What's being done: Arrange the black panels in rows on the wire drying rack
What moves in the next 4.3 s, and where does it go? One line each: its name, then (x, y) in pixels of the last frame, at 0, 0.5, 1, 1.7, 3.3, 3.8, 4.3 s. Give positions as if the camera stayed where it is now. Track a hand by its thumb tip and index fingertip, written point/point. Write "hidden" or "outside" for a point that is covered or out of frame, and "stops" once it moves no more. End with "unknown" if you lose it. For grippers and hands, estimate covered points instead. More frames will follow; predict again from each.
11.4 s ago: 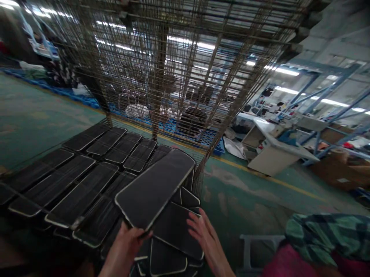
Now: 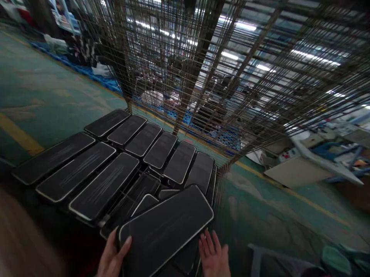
black panel with white edge: (168, 229) (172, 216) (172, 216) (172, 216) hidden hidden hidden
black panel with white edge: (161, 149) (161, 149) (161, 149) (161, 149) (172, 229) (150, 208) hidden
black panel with white edge: (105, 185) (105, 185) (105, 185) (105, 185) (112, 181) hidden hidden
left hand: (132, 233)/(127, 224) (159, 187)/(156, 183) (172, 169)/(169, 166) (128, 247)/(130, 235) (84, 220)/(79, 215) unknown
right hand: (218, 247)/(209, 230) (198, 195)/(191, 179) (200, 201)/(190, 184) unknown

